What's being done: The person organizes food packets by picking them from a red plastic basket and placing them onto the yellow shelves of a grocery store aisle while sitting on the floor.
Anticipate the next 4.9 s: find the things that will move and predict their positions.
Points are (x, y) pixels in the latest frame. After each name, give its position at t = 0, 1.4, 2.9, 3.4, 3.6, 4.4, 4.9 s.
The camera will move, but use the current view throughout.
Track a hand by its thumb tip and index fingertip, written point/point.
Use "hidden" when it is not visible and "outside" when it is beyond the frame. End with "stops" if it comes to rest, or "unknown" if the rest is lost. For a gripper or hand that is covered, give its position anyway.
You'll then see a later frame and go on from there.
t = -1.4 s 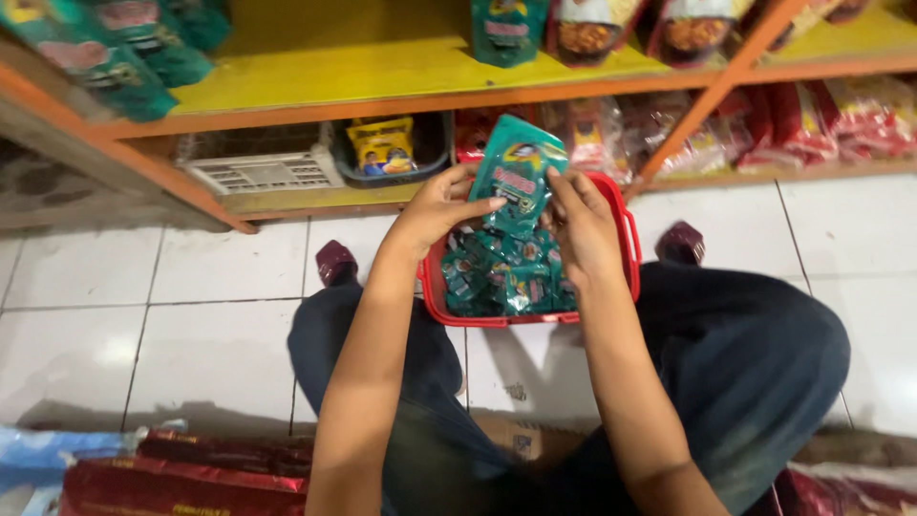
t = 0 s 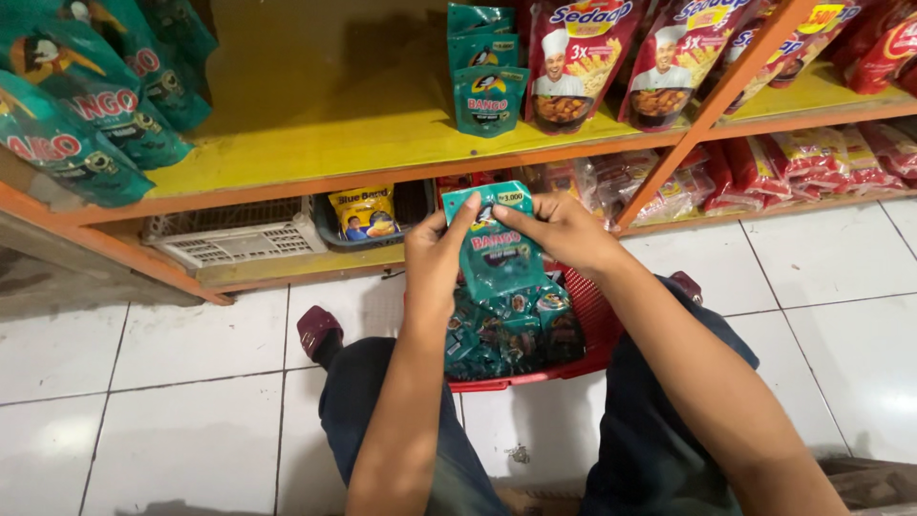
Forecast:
small teal Bango pouch: (494, 244) (481, 37) (468, 60) stops
small teal Bango pouch: hidden hidden hidden hidden (518, 330) (539, 178) (520, 193)
small teal Bango pouch: hidden hidden hidden hidden hidden (471, 212) (437, 214)
left hand: (475, 205)/(484, 209) (477, 132)/(451, 108) (493, 264)/(493, 237) (480, 299)/(474, 269) (477, 290)/(471, 264) (467, 208)/(479, 203) (449, 205)/(445, 191)
right hand: (501, 214)/(498, 232) (500, 117)/(536, 92) (518, 259)/(519, 251) (520, 357)/(506, 326) (518, 344)/(513, 327) (546, 156)/(536, 165) (539, 159)/(536, 192)

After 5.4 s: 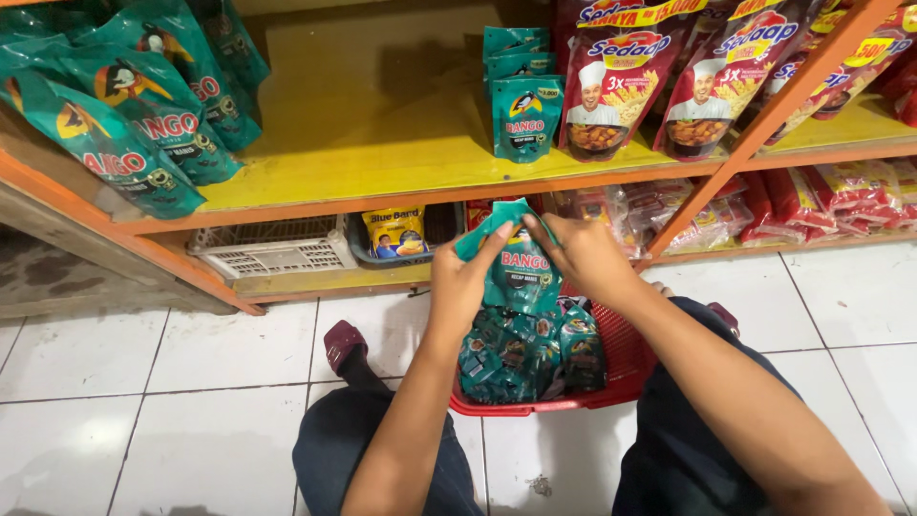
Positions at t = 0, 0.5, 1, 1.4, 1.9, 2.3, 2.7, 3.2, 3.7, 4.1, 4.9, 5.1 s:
small teal Bango pouch: (523, 267) (492, 246) (526, 118) (521, 113) (516, 101) (520, 90) (520, 99) stops
small teal Bango pouch: (483, 236) (450, 240) (450, 219) (456, 216) (462, 218) (465, 217) (463, 225) (499, 247) (516, 236) (509, 245) (502, 206) (550, 130)
left hand: (506, 230)/(511, 228) (469, 217)/(480, 225) (425, 205)/(447, 200) (433, 205)/(454, 201) (444, 204)/(462, 201) (448, 208)/(466, 206) (445, 211)/(463, 210) (475, 214)/(490, 216) (493, 223)/(503, 230) (501, 229)/(506, 224) (473, 184)/(480, 181) (490, 142)/(486, 120)
right hand: (527, 227)/(541, 233) (524, 221)/(518, 231) (544, 140)/(575, 120) (542, 172)/(526, 140) (542, 165)/(520, 127) (540, 157)/(523, 119) (534, 165)/(525, 134) (532, 247)/(528, 247) (539, 225)/(533, 222) (522, 236)/(520, 226) (535, 206)/(525, 210) (573, 143)/(572, 154)

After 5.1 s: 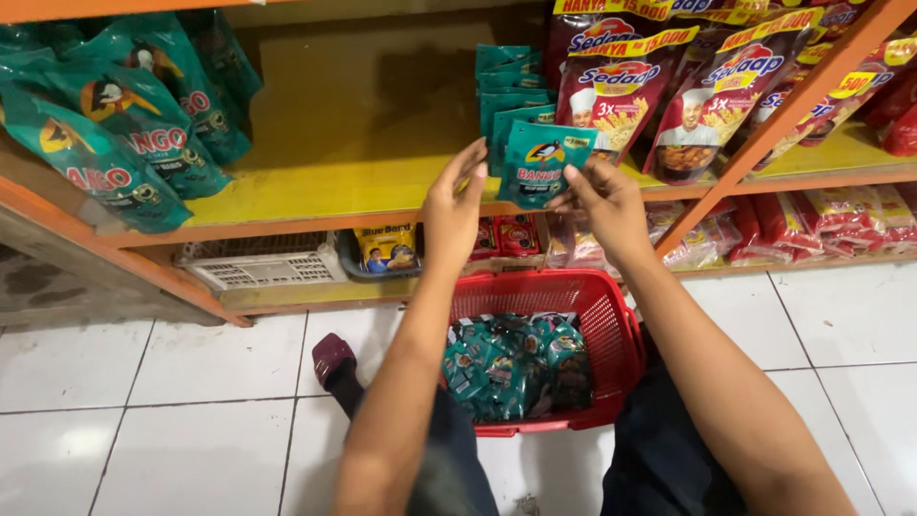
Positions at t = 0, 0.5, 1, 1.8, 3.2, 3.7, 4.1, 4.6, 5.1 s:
small teal Bango pouch: (543, 165) (538, 149) (522, 158) stops
small teal Bango pouch: hidden hidden hidden hidden (502, 325) (538, 315) (543, 300) (552, 278) (540, 328)
small teal Bango pouch: hidden hidden hidden hidden hidden (500, 284) (502, 249) (468, 250) (481, 243)
left hand: (484, 170)/(481, 147) (514, 196)/(492, 153) (513, 203)/(480, 157) (489, 352)/(483, 323) (478, 314)/(457, 297) (533, 322)/(498, 231) (503, 259)/(512, 258) (459, 254)/(459, 241) (453, 245)/(449, 227)
right hand: (567, 172)/(566, 182) (541, 187)/(570, 156) (550, 207)/(563, 171) (530, 372)/(533, 357) (519, 332)/(524, 331) (516, 275)/(515, 267) (550, 253)/(542, 245) (572, 236)/(566, 226) (547, 286)/(535, 270)

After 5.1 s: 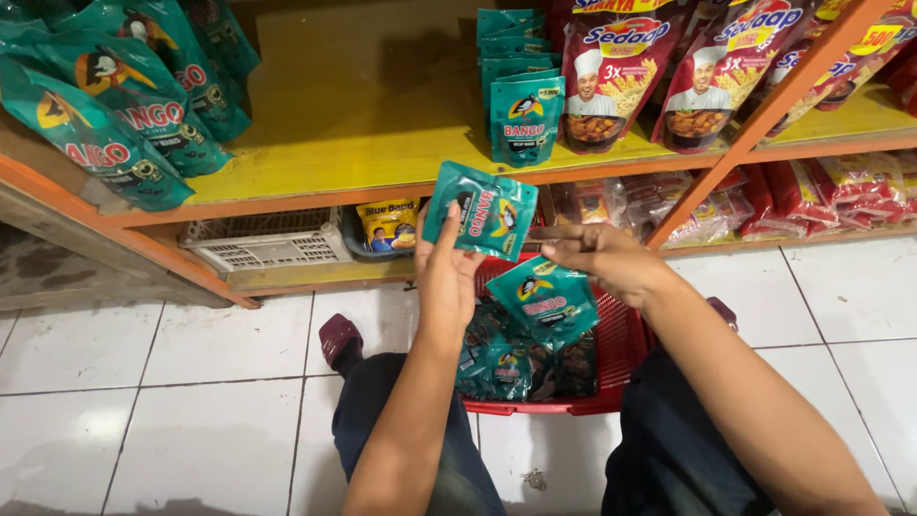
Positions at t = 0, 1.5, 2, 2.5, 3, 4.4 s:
small teal Bango pouch: (545, 298) (549, 266) (557, 266) (564, 245) (572, 244) (591, 233)
small teal Bango pouch: (483, 211) hidden hidden (516, 252) (518, 253) (548, 247)
left hand: (454, 213)/(450, 196) (508, 238)/(526, 245) (530, 252)/(540, 250) (528, 251)/(537, 257) (532, 243)/(522, 261) (572, 251)/(563, 240)
right hand: (551, 255)/(539, 240) (566, 211)/(557, 201) (575, 209)/(565, 202) (603, 193)/(596, 185) (615, 183)/(608, 175) (631, 174)/(634, 155)

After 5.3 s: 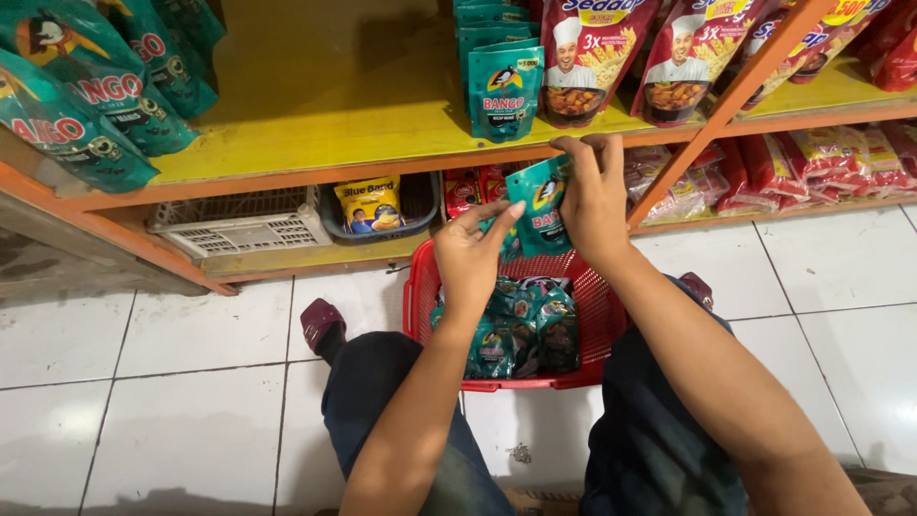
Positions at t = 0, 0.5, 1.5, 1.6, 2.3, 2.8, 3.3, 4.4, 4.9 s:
small teal Bango pouch: (542, 206) (530, 228) (522, 245) (522, 241) (529, 229) (522, 225) (524, 207) (381, 84) (396, 84)
small teal Bango pouch: (504, 236) (498, 211) (533, 194) (534, 191) (491, 194) (486, 233) (424, 209) (359, 191) (355, 194)
small teal Bango pouch: hidden hidden hidden hidden hidden hidden (401, 178) (323, 162) (326, 159)
left hand: (517, 209)/(513, 204) (500, 204)/(499, 198) (507, 212)/(491, 175) (507, 209)/(488, 173) (506, 210)/(508, 207) (493, 199)/(498, 206) (403, 182)/(401, 192) (325, 167)/(340, 171) (320, 171)/(335, 173)
right hand: (574, 169)/(559, 138) (549, 208)/(557, 199) (534, 224)/(557, 161) (526, 235)/(521, 215) (531, 216)/(531, 220) (530, 205)/(527, 213) (542, 186)/(540, 199) (436, 166)/(387, 129) (438, 155)/(414, 130)

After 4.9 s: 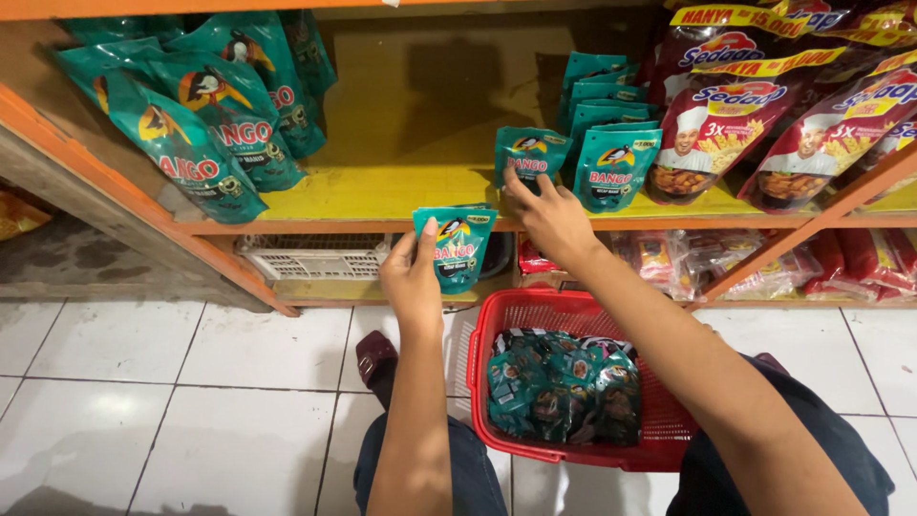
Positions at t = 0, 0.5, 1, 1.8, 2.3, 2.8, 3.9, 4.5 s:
small teal Bango pouch: (456, 249) (462, 250) (518, 260) (533, 269) (551, 237) (537, 169) (537, 134) (534, 138)
small teal Bango pouch: (434, 214) (470, 203) (529, 210) (490, 243) (466, 240) (449, 240) (468, 243) (479, 243)
left hand: (428, 225)/(438, 226) (438, 224)/(448, 231) (495, 230)/(504, 231) (509, 239)/(510, 234) (452, 219)/(455, 219) (436, 212)/(440, 220) (452, 215)/(458, 220) (456, 219)/(466, 220)
right hand: (532, 215)/(512, 189) (540, 218)/(515, 193) (558, 230)/(548, 242) (553, 250)/(547, 249) (570, 227)/(565, 226) (552, 180)/(578, 138) (547, 189)/(510, 144) (532, 197)/(522, 173)

